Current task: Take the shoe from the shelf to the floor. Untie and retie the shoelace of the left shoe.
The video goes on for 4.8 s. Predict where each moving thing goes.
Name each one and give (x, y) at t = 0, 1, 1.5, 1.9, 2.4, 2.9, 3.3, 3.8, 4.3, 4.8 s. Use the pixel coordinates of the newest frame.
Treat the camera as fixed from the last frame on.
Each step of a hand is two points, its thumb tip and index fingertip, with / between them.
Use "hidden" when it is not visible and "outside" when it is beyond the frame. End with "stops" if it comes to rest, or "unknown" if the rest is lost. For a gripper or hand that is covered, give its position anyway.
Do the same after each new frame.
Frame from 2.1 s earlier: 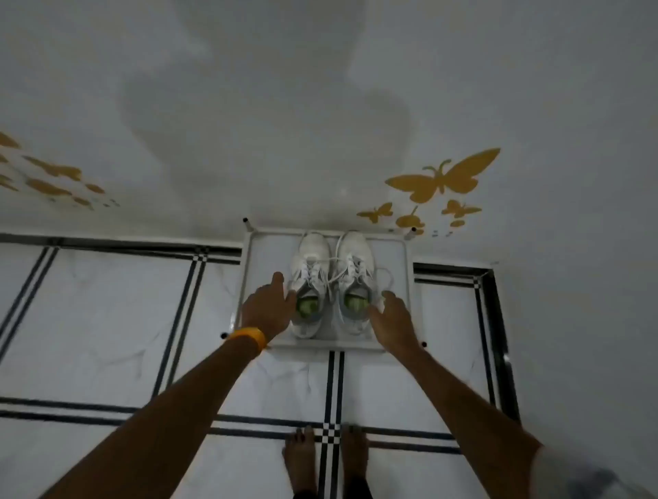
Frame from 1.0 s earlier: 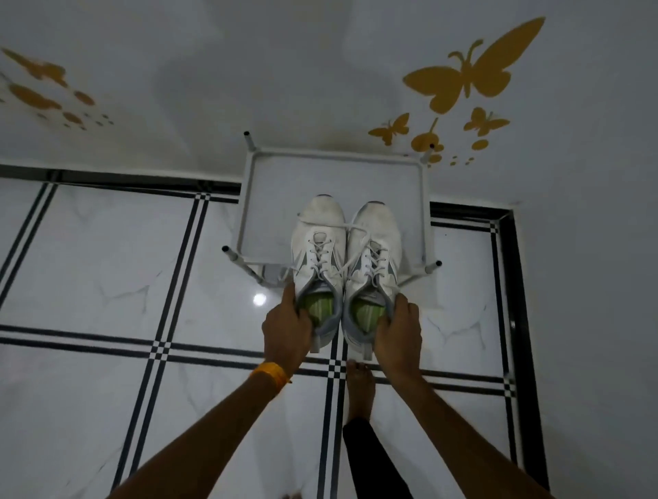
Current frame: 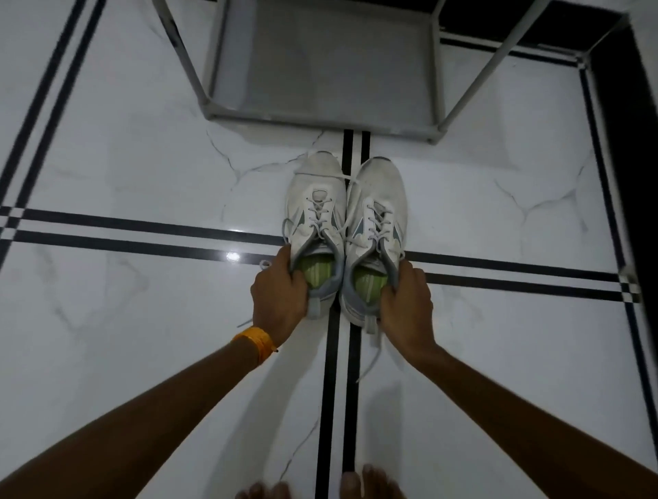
white sneaker with green insole: (316, 231) (317, 304) stops
white sneaker with green insole: (374, 242) (377, 274) stops
left hand: (295, 261)/(294, 243) (308, 231)/(302, 242) (318, 241)/(301, 244) (284, 220)/(259, 233) (351, 195)/(335, 183) (335, 169)/(335, 189) (316, 179)/(325, 167) (342, 195)/(335, 206) (295, 175)/(284, 181) (263, 227)/(256, 215)
right hand: (390, 282)/(394, 263) (336, 238)/(344, 245) (329, 239)/(355, 254) (362, 248)/(390, 249) (334, 148)/(353, 159) (350, 175)/(367, 188) (330, 24)/(307, 54) (354, 156)/(356, 161) (391, 169)/(394, 171) (412, 226)/(423, 222)

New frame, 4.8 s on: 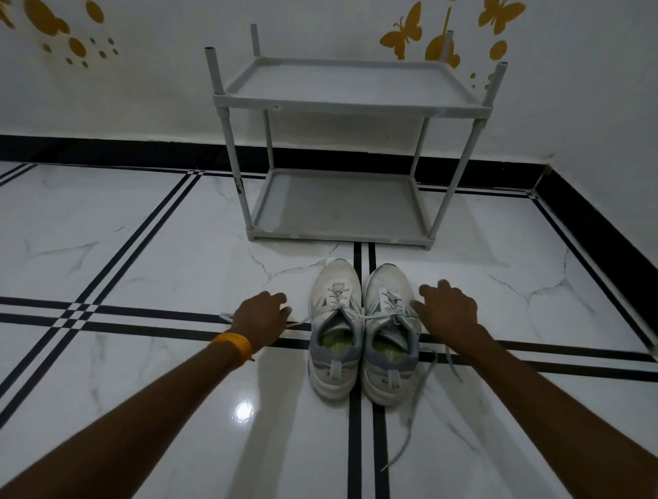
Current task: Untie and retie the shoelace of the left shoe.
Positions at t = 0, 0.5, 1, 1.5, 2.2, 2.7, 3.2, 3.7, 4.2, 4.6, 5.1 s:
left hand: (288, 304)/(283, 297) (312, 314)/(314, 315) (314, 321)/(311, 326) (315, 290)/(328, 295) (335, 291)/(335, 283) (339, 298)/(336, 295) (336, 299)/(330, 305) (337, 303)/(339, 298) (327, 310)/(329, 304) (327, 311)/(330, 314) (304, 316)/(315, 311)
right hand: (417, 299)/(427, 298) (371, 311)/(372, 319) (332, 297)/(330, 305) (334, 298)/(329, 289) (335, 302)/(330, 289) (334, 309)/(327, 295) (335, 307)/(334, 291) (338, 310)/(340, 298) (336, 309)/(338, 307) (334, 317)/(331, 299) (366, 311)/(374, 316)

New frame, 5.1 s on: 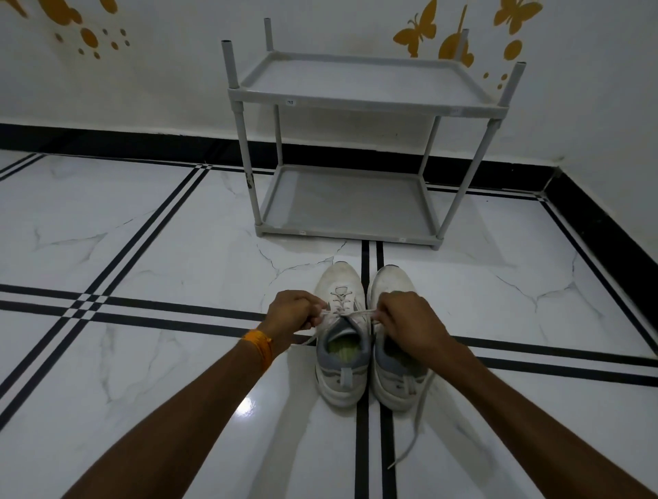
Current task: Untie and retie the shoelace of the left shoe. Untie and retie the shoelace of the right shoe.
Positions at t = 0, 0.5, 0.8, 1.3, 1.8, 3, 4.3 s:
white sneaker with green insole: (342, 333) (342, 333) (342, 333) (342, 333) (342, 333) (322, 344) (287, 347)
left hand: (314, 312)/(325, 308) (312, 305)/(312, 309) (299, 316)/(302, 318) (298, 317)/(295, 320) (291, 315)/(287, 317) (297, 314)/(289, 331) (384, 310)/(381, 321)
right hand: (376, 309)/(383, 314) (385, 318)/(388, 326) (387, 314)/(392, 326) (407, 370)/(406, 347) (388, 331)/(394, 321) (336, 327)/(337, 327) (430, 324)/(424, 333)

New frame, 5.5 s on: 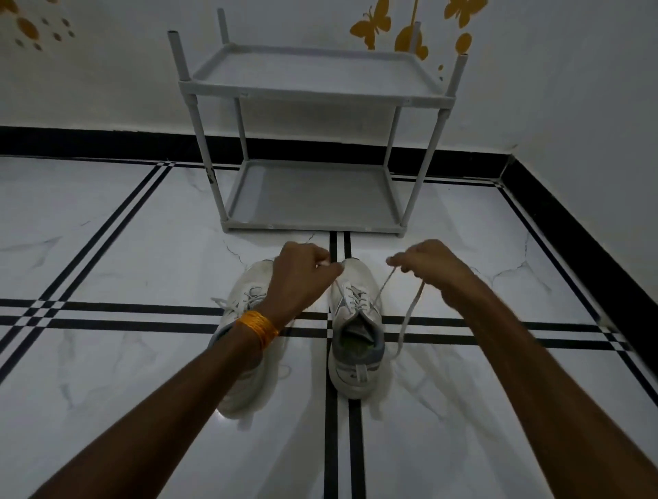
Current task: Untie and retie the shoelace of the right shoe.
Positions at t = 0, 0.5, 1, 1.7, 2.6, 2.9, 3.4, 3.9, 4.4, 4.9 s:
left hand: (343, 261)/(323, 280) (358, 238)/(346, 255) (358, 236)/(357, 252) (358, 250)/(349, 254) (272, 290)/(267, 281) (298, 298)/(300, 285) (331, 314)/(331, 297) (305, 324)/(312, 309) (302, 322)/(304, 321) (313, 288)/(323, 300)
right hand: (385, 259)/(395, 270) (381, 214)/(372, 211) (361, 239)/(366, 250) (369, 240)/(366, 239) (439, 296)/(450, 293) (409, 320)/(415, 322) (366, 305)/(367, 313) (376, 328)/(373, 335) (334, 296)/(329, 297) (333, 295)/(326, 296)

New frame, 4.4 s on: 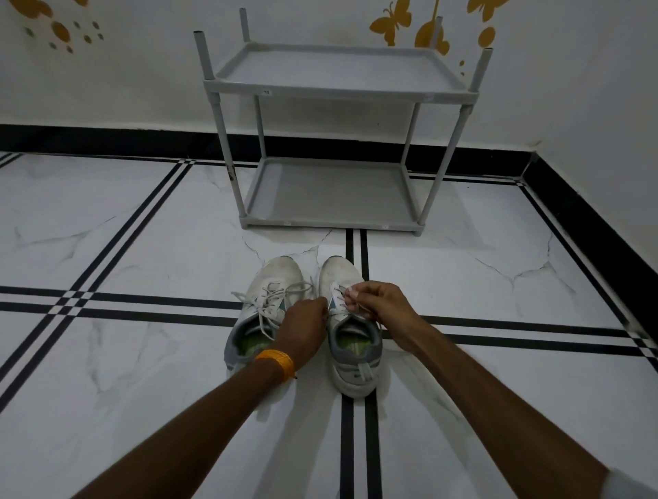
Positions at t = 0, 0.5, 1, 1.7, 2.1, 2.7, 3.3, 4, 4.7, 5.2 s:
left hand: (318, 317)/(321, 317) (331, 284)/(340, 296) (346, 286)/(353, 287) (343, 289)/(348, 283) (350, 291)/(354, 288) (355, 298)/(347, 297) (350, 304)/(355, 300) (347, 305)/(349, 312) (323, 306)/(328, 309) (315, 294)/(319, 300)
right hand: (351, 293)/(346, 293) (350, 292)/(343, 293) (350, 297)/(347, 289) (344, 305)/(342, 292) (347, 307)/(344, 294) (352, 308)/(344, 293) (352, 308)/(356, 305) (350, 314)/(352, 294) (391, 324)/(397, 331) (387, 315)/(388, 328)

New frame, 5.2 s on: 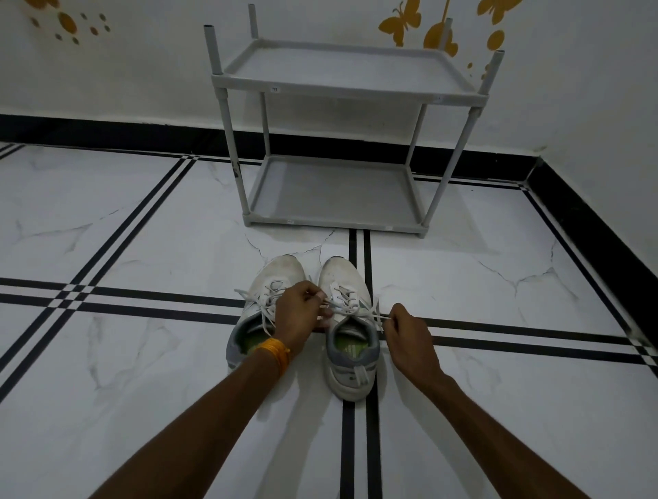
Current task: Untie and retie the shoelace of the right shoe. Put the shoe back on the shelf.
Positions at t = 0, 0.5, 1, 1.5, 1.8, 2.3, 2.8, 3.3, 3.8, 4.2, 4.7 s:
white sneaker with green insole: (265, 320) (265, 320) (265, 320) (265, 320) (265, 320) (265, 320) (265, 320) (265, 320) (276, 323) (308, 276) (352, 67)
white sneaker with green insole: (349, 327) (349, 327) (349, 327) (349, 327) (349, 327) (349, 327) (349, 327) (349, 327) (339, 327) (362, 280) (458, 11)
left hand: (319, 293)/(323, 300) (334, 296)/(317, 300) (323, 310)/(316, 299) (350, 315)/(347, 296) (333, 293)/(327, 302) (358, 307)/(352, 307) (335, 302)/(325, 319) (338, 297)/(323, 302) (271, 332)/(260, 307) (294, 289)/(291, 269) (327, 102)/(323, 81)
right hand: (391, 317)/(392, 330) (388, 321)/(389, 329) (400, 332)/(398, 336) (370, 316)/(385, 288) (366, 319)/(373, 324) (373, 302)/(375, 325) (372, 311)/(377, 331) (372, 311)/(382, 330) (357, 322)/(356, 321) (383, 295)/(379, 286) (485, 104)/(467, 106)

